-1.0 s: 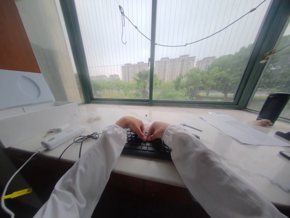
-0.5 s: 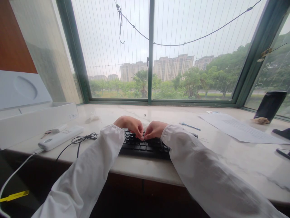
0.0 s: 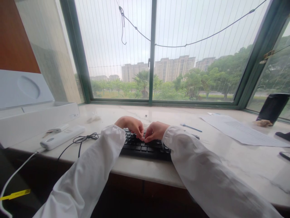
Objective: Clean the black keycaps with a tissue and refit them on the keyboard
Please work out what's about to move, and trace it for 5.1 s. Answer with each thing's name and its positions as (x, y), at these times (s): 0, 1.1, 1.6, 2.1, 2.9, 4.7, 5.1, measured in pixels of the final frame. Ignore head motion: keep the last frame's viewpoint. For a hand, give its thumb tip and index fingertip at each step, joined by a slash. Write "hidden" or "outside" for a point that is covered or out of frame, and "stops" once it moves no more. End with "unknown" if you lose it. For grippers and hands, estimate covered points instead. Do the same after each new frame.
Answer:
black keycap: (144, 136) hidden hidden hidden (140, 133) (148, 108) (150, 118)
white tissue: hidden hidden hidden hidden (147, 127) (160, 123) (156, 121)
left hand: (143, 142)/(139, 138) (143, 143)/(140, 139) (143, 143)/(140, 139) (144, 145)/(139, 138) (143, 134)/(138, 131) (149, 111)/(149, 107) (150, 120)/(152, 117)
right hand: (145, 143)/(146, 139) (145, 142)/(145, 139) (145, 140)/(147, 139) (146, 141)/(150, 140) (151, 131)/(152, 132) (164, 126)/(164, 123) (159, 122)/(160, 123)

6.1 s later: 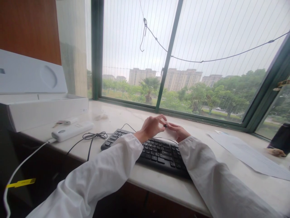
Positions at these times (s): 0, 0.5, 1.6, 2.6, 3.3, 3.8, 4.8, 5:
white tissue: (170, 130) (168, 128) (168, 130) (166, 135) stops
left hand: (165, 127)/(166, 121) (163, 129)/(166, 120) (165, 126)/(167, 118) (166, 123)/(165, 114) (166, 127)/(165, 119) (167, 124)/(167, 117) (167, 127)/(164, 123) (168, 127)/(164, 124)
right hand: (166, 125)/(163, 122) (167, 121)/(161, 124) (163, 125)/(160, 124) (168, 126)/(169, 121) (167, 127)/(165, 123) (168, 124)/(165, 125) (167, 125)/(164, 127) (167, 124)/(164, 128)

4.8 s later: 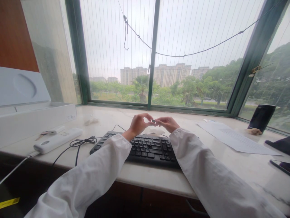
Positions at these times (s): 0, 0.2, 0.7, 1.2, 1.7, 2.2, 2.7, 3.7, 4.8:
left hand: (156, 123)/(153, 120) (156, 123)/(153, 120) (157, 125)/(152, 121) (156, 125)/(152, 121) (156, 124)/(152, 121) (154, 120)/(153, 119) (154, 119)/(154, 119) (150, 119)/(152, 120) (150, 120)/(147, 124)
right hand: (155, 121)/(153, 123) (155, 120)/(153, 124) (155, 122)/(153, 122) (154, 122)/(153, 121) (154, 123)/(152, 121) (154, 121)/(153, 120) (154, 121)/(154, 121) (153, 123)/(153, 121) (152, 127)/(151, 126)

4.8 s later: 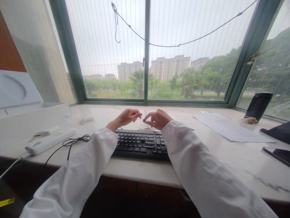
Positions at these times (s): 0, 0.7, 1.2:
black keycap: (144, 121) (145, 135) (141, 139)
left hand: (142, 115)/(140, 119) (140, 141)/(134, 135) (141, 137)/(136, 133)
right hand: (145, 122)/(144, 121) (146, 137)/(145, 133) (143, 142)/(142, 138)

